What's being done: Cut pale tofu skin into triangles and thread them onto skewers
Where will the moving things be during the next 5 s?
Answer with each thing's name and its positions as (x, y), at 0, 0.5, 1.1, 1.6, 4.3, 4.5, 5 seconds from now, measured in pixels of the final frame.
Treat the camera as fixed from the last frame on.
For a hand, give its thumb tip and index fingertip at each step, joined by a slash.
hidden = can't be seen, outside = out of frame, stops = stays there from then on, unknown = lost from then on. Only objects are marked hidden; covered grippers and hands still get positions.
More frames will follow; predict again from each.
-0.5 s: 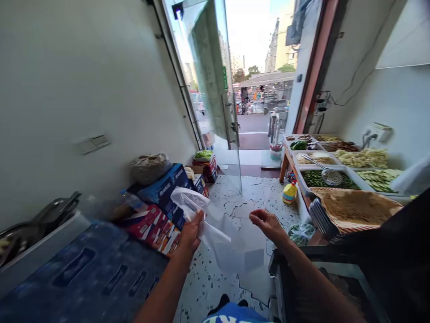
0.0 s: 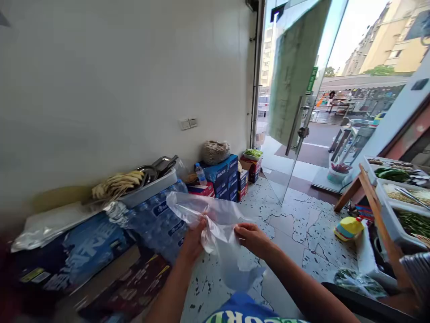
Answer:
clear plastic bag: (218, 233) (168, 240) (136, 272) (109, 282) (112, 271) (77, 288) outside
bunch of tofu skin triangle skewers: (120, 185) (120, 185) (120, 185) (120, 185) (110, 172) (95, 172) (43, 237)
left hand: (206, 220)/(207, 214) (126, 259)/(126, 266) (122, 284)/(121, 277) outside (63, 295)/(66, 300) outside outside
right hand: (237, 229)/(234, 234) (166, 226)/(173, 233) (135, 262)/(149, 251) (120, 233)/(127, 234) (114, 183)/(118, 187) (108, 183)/(112, 187) (93, 223)/(106, 224)

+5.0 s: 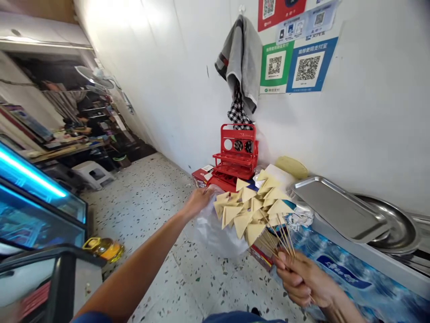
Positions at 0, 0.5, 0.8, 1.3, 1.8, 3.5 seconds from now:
clear plastic bag: (215, 229) (171, 215) (152, 233) (155, 225) (118, 264) outside
bunch of tofu skin triangle skewers: (257, 213) (211, 224) (200, 210) (177, 220) (135, 251) (149, 308)
left hand: (215, 187)/(212, 199) (180, 179)/(180, 189) (169, 182)/(167, 200) (155, 169)/(164, 182) (169, 214)/(165, 218) (57, 305)/(82, 279)
right hand: (279, 253)/(284, 268) (235, 260)/(241, 273) (215, 241)/(220, 252) (201, 234)/(210, 243) (184, 247)/(195, 245) (170, 277)/(184, 275)

